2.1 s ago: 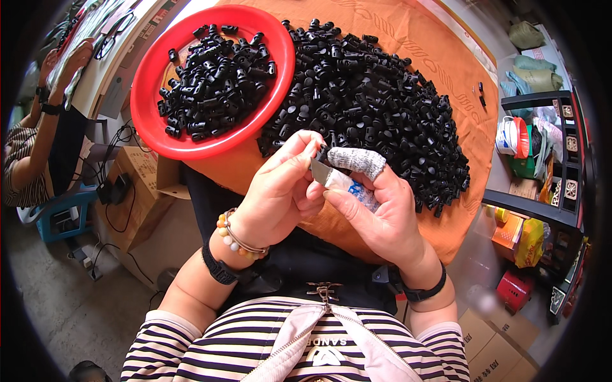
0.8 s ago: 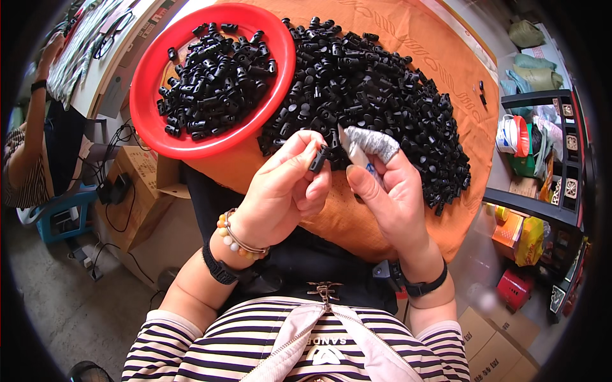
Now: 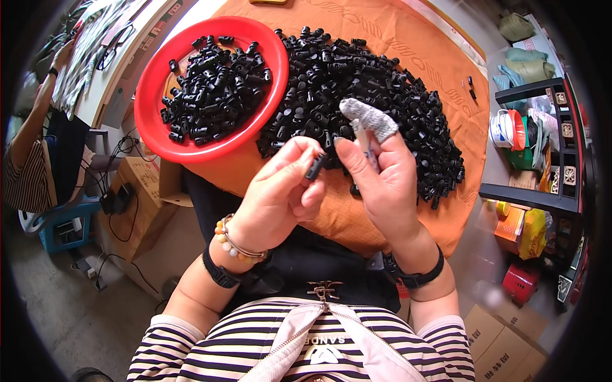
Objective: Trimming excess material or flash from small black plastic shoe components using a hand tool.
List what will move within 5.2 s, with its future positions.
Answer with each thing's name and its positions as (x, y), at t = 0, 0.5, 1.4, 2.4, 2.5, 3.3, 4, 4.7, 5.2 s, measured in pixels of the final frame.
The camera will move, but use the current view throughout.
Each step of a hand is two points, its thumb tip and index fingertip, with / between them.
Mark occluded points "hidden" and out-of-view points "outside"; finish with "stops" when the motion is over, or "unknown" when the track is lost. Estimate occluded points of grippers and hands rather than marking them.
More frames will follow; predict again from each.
small blade with taped handle: (362, 140) (343, 164) (390, 140) (375, 91) (377, 90) (355, 94) (346, 126) stops
small black plastic component: hidden hidden (355, 159) (346, 107) (346, 106) (329, 103) stops
left hand: (304, 153)/(319, 155) (175, 86)/(192, 64) (345, 147)/(354, 149) (331, 98)/(338, 107) (329, 97)/(337, 107) (317, 91)/(334, 98) (313, 99)/(327, 95) (310, 102)/(326, 97) (308, 101)/(322, 94)
right hand: (344, 144)/(351, 107) (333, 175)/(347, 137) (371, 151)/(378, 108) (363, 99)/(360, 71) (367, 98)/(362, 70) (361, 103)/(368, 72) (344, 134)/(340, 108) stops

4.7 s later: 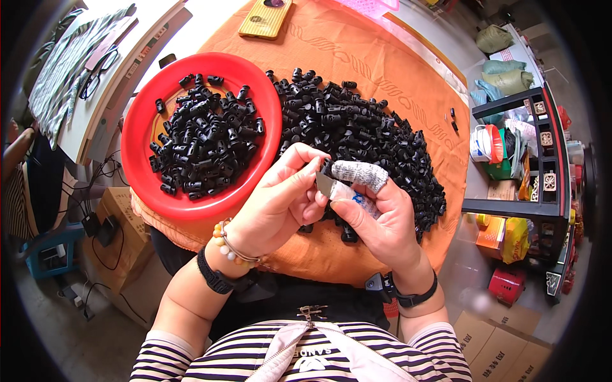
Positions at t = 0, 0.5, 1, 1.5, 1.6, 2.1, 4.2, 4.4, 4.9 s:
small blade with taped handle: (343, 194) (342, 191) (341, 189) (341, 193) (341, 194) (342, 193) (368, 172) (378, 170) (342, 187)
small black plastic component: hidden hidden hidden hidden hidden hidden (339, 179) (341, 172) (315, 167)
left hand: (309, 164)/(323, 157) (307, 164)/(320, 155) (308, 163)/(317, 156) (306, 162)/(319, 158) (306, 163)/(319, 158) (307, 166)/(318, 158) (300, 156)/(308, 146) (324, 168)/(331, 161) (306, 159)/(324, 150)
right hand: (338, 202)/(339, 172) (339, 201)/(338, 172) (340, 198)/(335, 172) (339, 203)/(336, 172) (338, 204)/(335, 174) (340, 202)/(336, 175) (349, 188)/(364, 139) (352, 184)/(364, 138) (341, 201)/(337, 170)

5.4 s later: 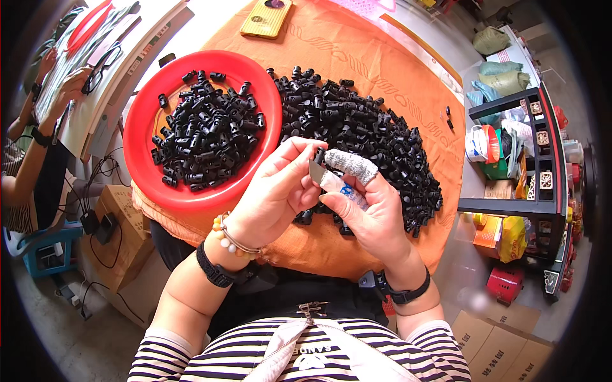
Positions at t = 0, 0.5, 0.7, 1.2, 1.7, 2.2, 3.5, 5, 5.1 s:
small blade with taped handle: (335, 184) (337, 183) (338, 184) (339, 186) (341, 187) (358, 175) (348, 227) (349, 180) (344, 184)
left hand: (308, 149)/(323, 145) (309, 153)/(322, 146) (311, 155)/(325, 148) (312, 156)/(328, 151) (314, 156)/(331, 155) (314, 160)/(331, 154) (258, 124)/(268, 118) (311, 153)/(327, 146) (309, 154)/(326, 147)
right hand: (329, 195)/(331, 157) (331, 194)/(332, 159) (333, 195)/(331, 163) (333, 199)/(333, 163) (335, 197)/(334, 165) (354, 189)/(350, 156) (354, 229)/(359, 196) (346, 187)/(346, 156) (340, 192)/(341, 160)

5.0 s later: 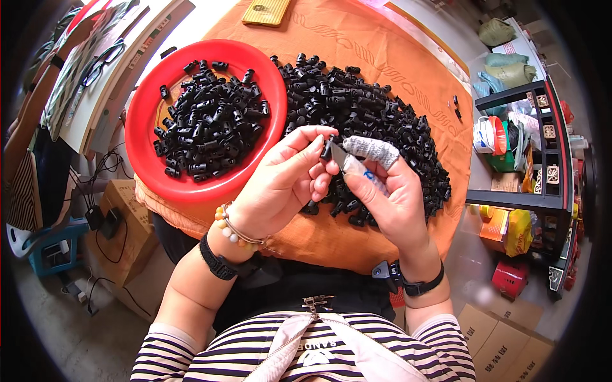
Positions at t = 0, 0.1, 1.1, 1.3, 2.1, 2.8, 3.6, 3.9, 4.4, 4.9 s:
small blade with taped handle: (356, 168) (351, 172) (349, 172) (354, 172) (353, 172) (351, 173) (361, 142) (370, 136) (347, 212) (370, 166)
small black plastic component: (327, 148) (330, 145) (330, 147) (335, 148) (332, 151) (330, 151) (336, 163) (313, 138) hidden hidden
left hand: (316, 140)/(333, 134) (314, 141)/(332, 134) (317, 145)/(331, 131) (318, 147)/(334, 137) (317, 146)/(335, 138) (315, 146)/(334, 139) (326, 155)/(335, 154) (299, 132)/(310, 124) (223, 105)/(232, 88) (335, 163)/(338, 154)
right hand: (353, 175)/(353, 143) (347, 180)/(347, 147) (345, 181)/(342, 150) (350, 183)/(347, 152) (351, 184)/(346, 152) (347, 187)/(346, 155) (352, 151)/(353, 118) (357, 148)/(363, 112) (364, 212)/(343, 182) (349, 185)/(377, 116)

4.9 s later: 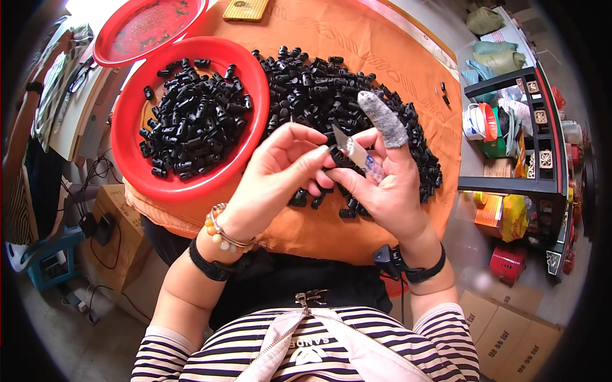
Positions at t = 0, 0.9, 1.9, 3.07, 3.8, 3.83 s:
small blade with taped handle: (358, 154) (330, 163) (331, 166) (344, 134) (359, 124) (365, 125)
small black plastic component: (326, 169) (307, 139) (311, 140) (319, 152) (303, 134) (293, 125)
left hand: (321, 152)/(324, 144) (294, 131)/(307, 126) (297, 133)/(310, 127) (306, 142)/(317, 134) (290, 129)/(304, 121) (290, 129)/(304, 121)
right hand: (337, 175)/(363, 103) (327, 174)/(327, 140) (328, 177)/(327, 145) (329, 151)/(333, 107) (346, 136)/(351, 101) (353, 135)/(358, 99)

